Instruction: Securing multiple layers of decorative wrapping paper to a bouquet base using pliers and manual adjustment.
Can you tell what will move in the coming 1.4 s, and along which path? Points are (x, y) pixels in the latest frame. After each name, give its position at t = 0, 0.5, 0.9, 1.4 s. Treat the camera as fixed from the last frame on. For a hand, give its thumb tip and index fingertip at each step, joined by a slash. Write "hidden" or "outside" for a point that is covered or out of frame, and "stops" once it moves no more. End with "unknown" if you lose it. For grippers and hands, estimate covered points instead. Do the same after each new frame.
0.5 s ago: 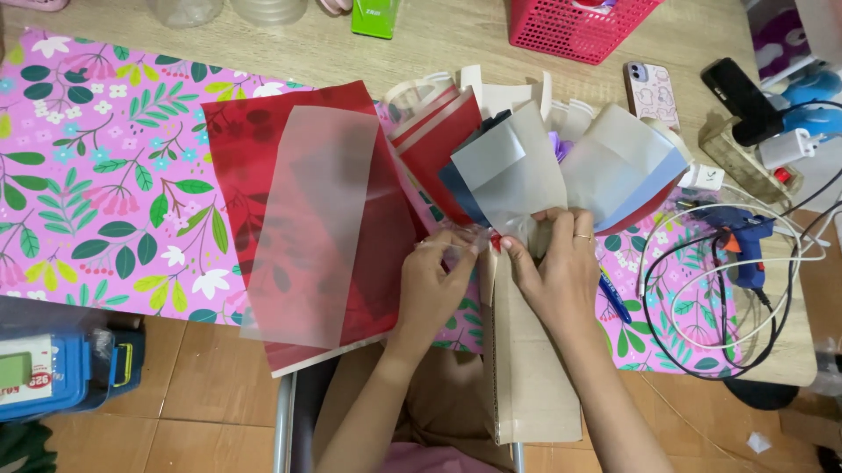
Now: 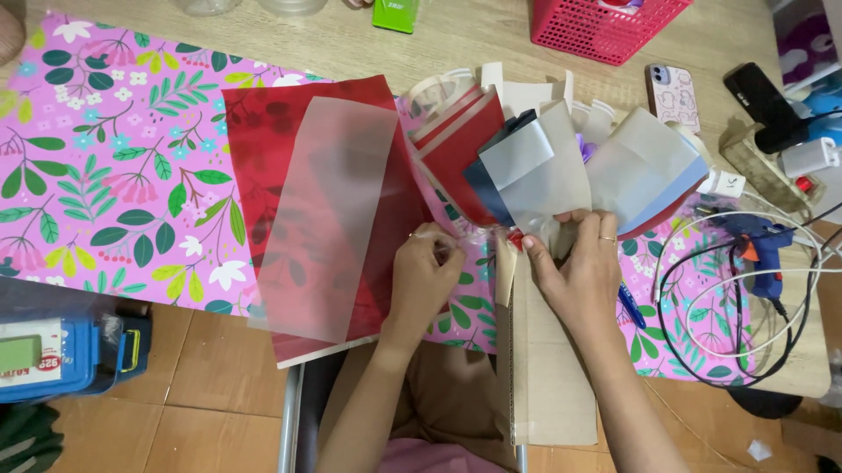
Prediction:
paper-wrapped bouquet on cardboard base: (546, 236) (538, 242) (547, 246) (603, 230)
clear plastic strip: (454, 236) (438, 232) (436, 232) (381, 226)
left hand: (461, 255)/(457, 256) (452, 244)/(451, 246) (455, 242)/(444, 248) (384, 212)/(399, 219)
right hand: (527, 240)/(563, 222) (487, 288)/(554, 226) (530, 287)/(581, 229) (572, 265)/(640, 215)

